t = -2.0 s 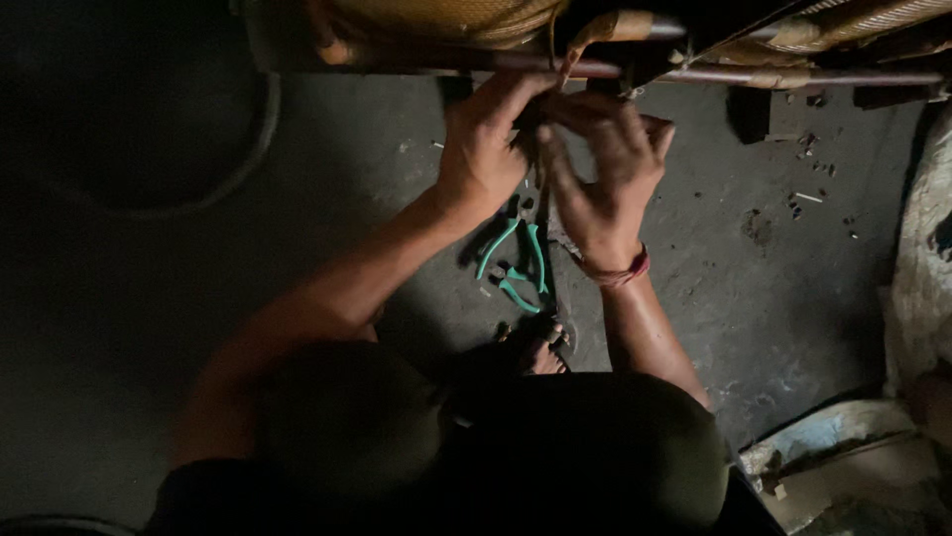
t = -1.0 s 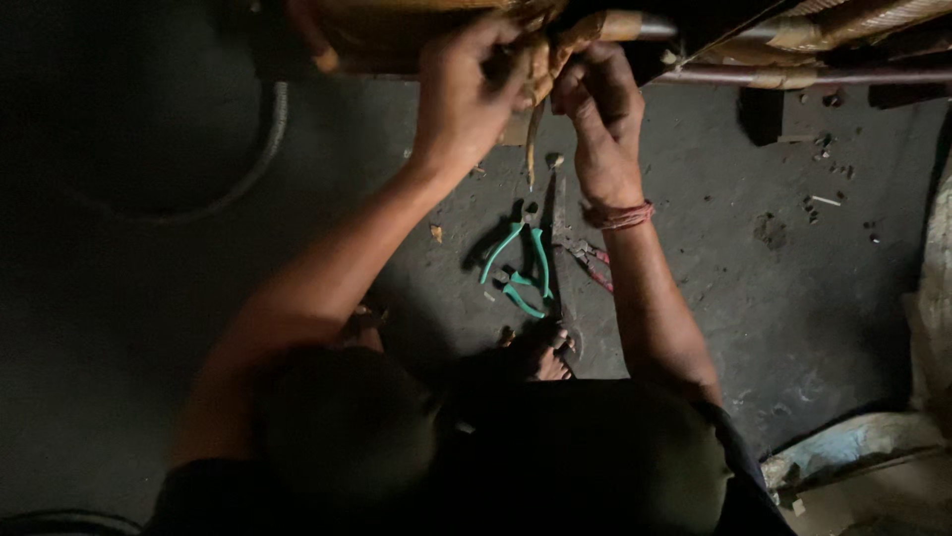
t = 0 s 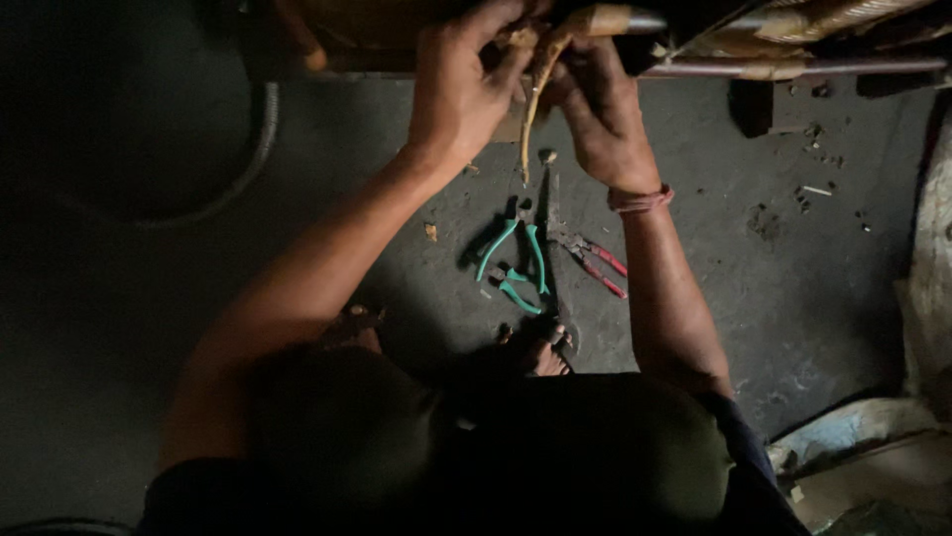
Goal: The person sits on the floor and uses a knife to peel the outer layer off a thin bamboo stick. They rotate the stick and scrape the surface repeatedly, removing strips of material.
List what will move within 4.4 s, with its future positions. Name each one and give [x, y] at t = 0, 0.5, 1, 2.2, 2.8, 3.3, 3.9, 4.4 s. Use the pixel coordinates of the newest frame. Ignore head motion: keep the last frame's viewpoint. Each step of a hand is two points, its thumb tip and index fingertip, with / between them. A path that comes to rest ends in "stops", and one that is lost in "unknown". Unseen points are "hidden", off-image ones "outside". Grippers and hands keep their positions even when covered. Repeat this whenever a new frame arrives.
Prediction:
thin tan bamboo stick: [534, 98] [540, 108] [551, 116] [566, 101] [557, 105] [554, 98] [551, 102] [552, 107]
left hand: [534, 39]/[543, 8] [535, 54]/[544, 21] [575, 67]/[563, 49] [519, 83]/[533, 52] [551, 79]/[567, 52] [550, 80]/[556, 73] [554, 82]/[572, 71] [526, 72]/[541, 40]
right hand: [544, 78]/[545, 52] [553, 86]/[569, 47] [565, 92]/[564, 107] [572, 142]/[552, 128] [552, 166]/[529, 172] [553, 168]/[530, 190] [555, 161]/[526, 194] [560, 163]/[523, 188]

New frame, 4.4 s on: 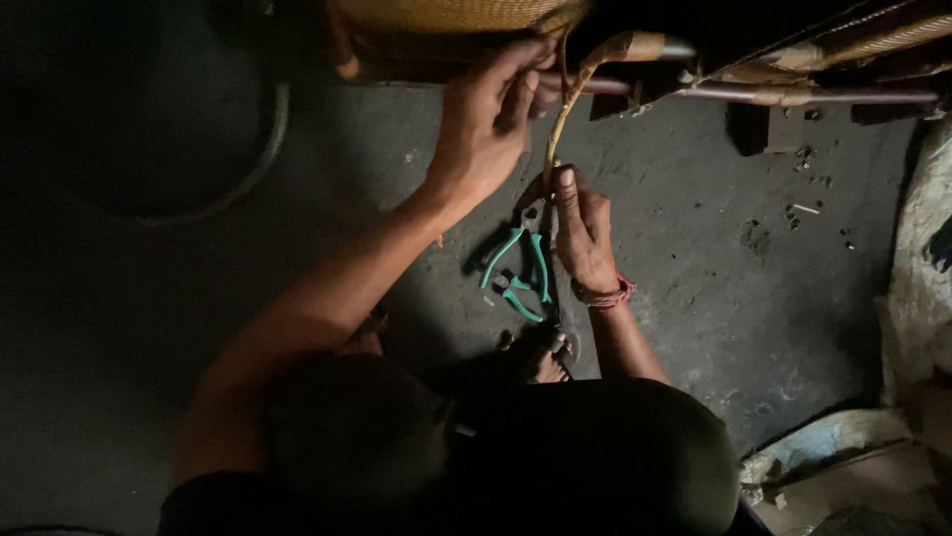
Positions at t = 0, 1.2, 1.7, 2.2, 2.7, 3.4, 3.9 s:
left hand: [537, 81]/[553, 49] [554, 100]/[581, 94] [536, 98]/[563, 97] [555, 89]/[571, 105] [575, 90]/[593, 98] [545, 122]/[560, 121] [548, 128]/[564, 132]
right hand: [569, 172]/[530, 195] [555, 178]/[535, 204] [542, 181]/[528, 207] [542, 180]/[524, 191] [553, 174]/[535, 198] [593, 88]/[586, 55] [584, 94]/[587, 77]

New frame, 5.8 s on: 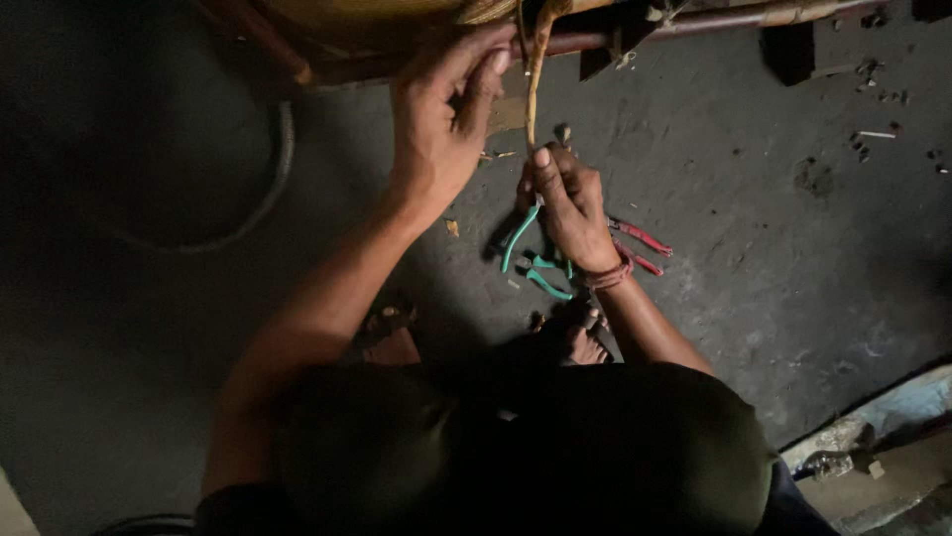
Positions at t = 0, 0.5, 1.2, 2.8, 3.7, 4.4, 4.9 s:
thin tan bamboo stick: [533, 86] [523, 83] [531, 89] hidden [502, 110] [501, 104] [503, 103]
knife with dark handle: [556, 249] [556, 249] [556, 249] [556, 249] [573, 239] [530, 214] [535, 193]
left hand: [504, 62]/[513, 28] [535, 19]/[524, 38] [532, 3]/[537, 23] unknown
right hand: [541, 156]/[529, 186] [540, 120]/[518, 167] [540, 152]/[534, 203] [586, 228]/[601, 216] [580, 253]/[568, 248] [544, 213]/[527, 254] [544, 195]/[530, 238]

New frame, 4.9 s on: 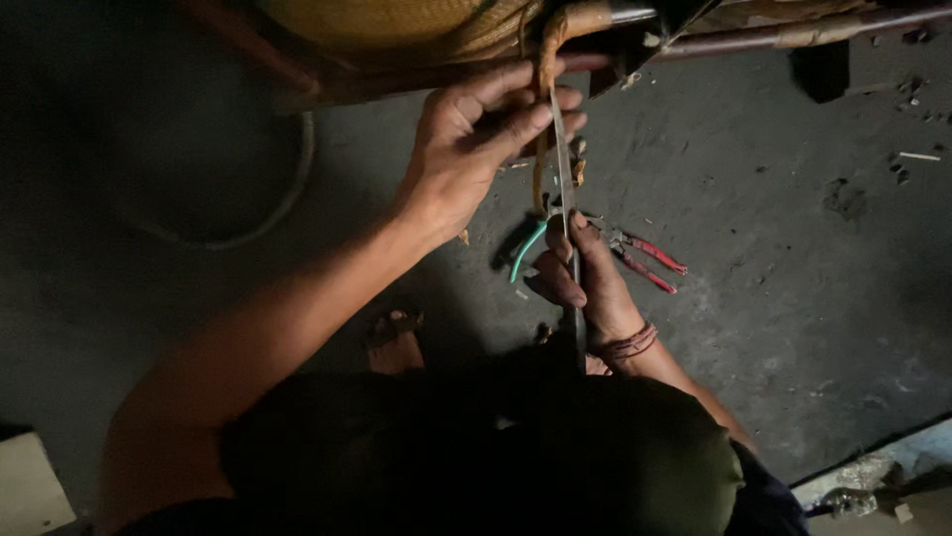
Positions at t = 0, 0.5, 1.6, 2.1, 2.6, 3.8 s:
knife with dark handle: [568, 208] [568, 202] [608, 166] [599, 244] stops
left hand: [543, 116]/[558, 65] [543, 113]/[558, 63] [568, 108]/[559, 68] [536, 73]/[535, 80] [538, 72]/[534, 62] [552, 86]/[563, 39]
right hand: [579, 210]/[563, 253] [580, 196]/[561, 237] [601, 204]/[622, 199] [587, 152]/[601, 149] [555, 64]/[546, 60] [555, 76]/[545, 81]

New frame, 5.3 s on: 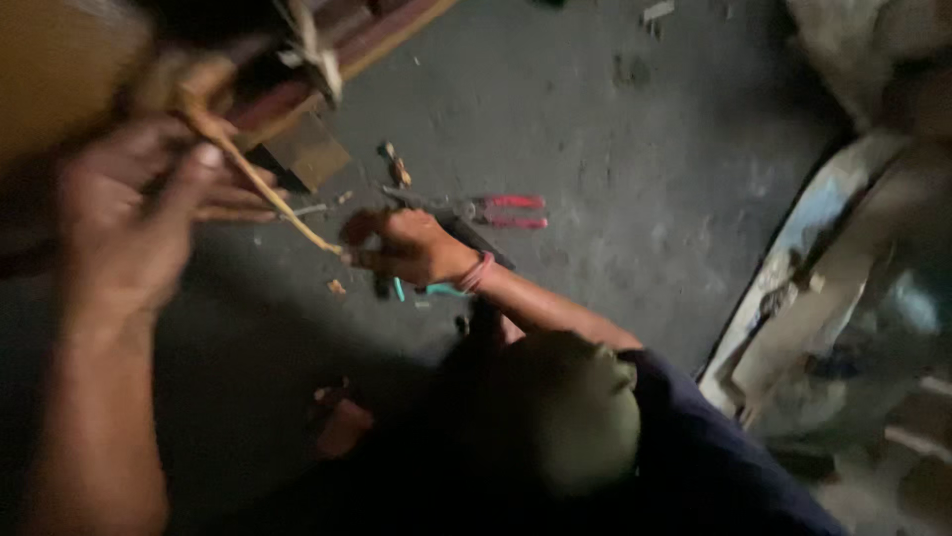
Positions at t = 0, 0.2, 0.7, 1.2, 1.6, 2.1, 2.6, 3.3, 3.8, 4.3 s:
thin tan bamboo stick: [256, 179] [264, 178] [284, 105] [297, 163] [310, 160] [311, 158] [288, 102] [306, 162] [303, 145] [304, 162]
left hand: [227, 145]/[239, 138] [226, 153]/[237, 154] [333, 160]/[319, 167] [314, 203]/[292, 222] [278, 127]/[279, 111] [276, 138]/[286, 122] [329, 149]/[319, 140] [291, 129]/[297, 116] [320, 144]/[292, 147] [231, 149]/[276, 120]
right hand: [341, 243]/[335, 220] [332, 212]/[312, 221] [343, 212]/[336, 199] [286, 141]/[294, 138] [309, 122]/[303, 117] [293, 136]/[286, 147] [319, 171]/[333, 123] [340, 149]/[332, 158] [328, 193]/[320, 193] [357, 217]/[358, 235]

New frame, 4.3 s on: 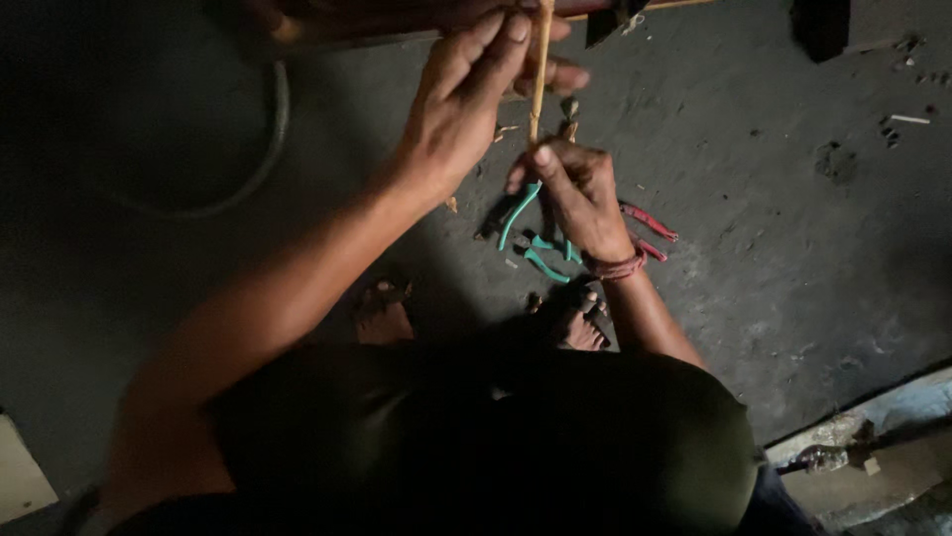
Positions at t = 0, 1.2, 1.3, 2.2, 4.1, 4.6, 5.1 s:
thin tan bamboo stick: [540, 77] [548, 74] [546, 76] [551, 75] hidden hidden [507, 114]
left hand: [514, 30]/[556, 22] [556, 41]/[555, 20] [543, 45]/[545, 24] [552, 12]/[541, 24] unknown
right hand: [540, 155]/[523, 172] [566, 33]/[568, 29] [573, 42]/[582, 28] [565, 25]/outside [536, 181]/[537, 169] [564, 277]/[569, 265] [573, 227]/[592, 216]

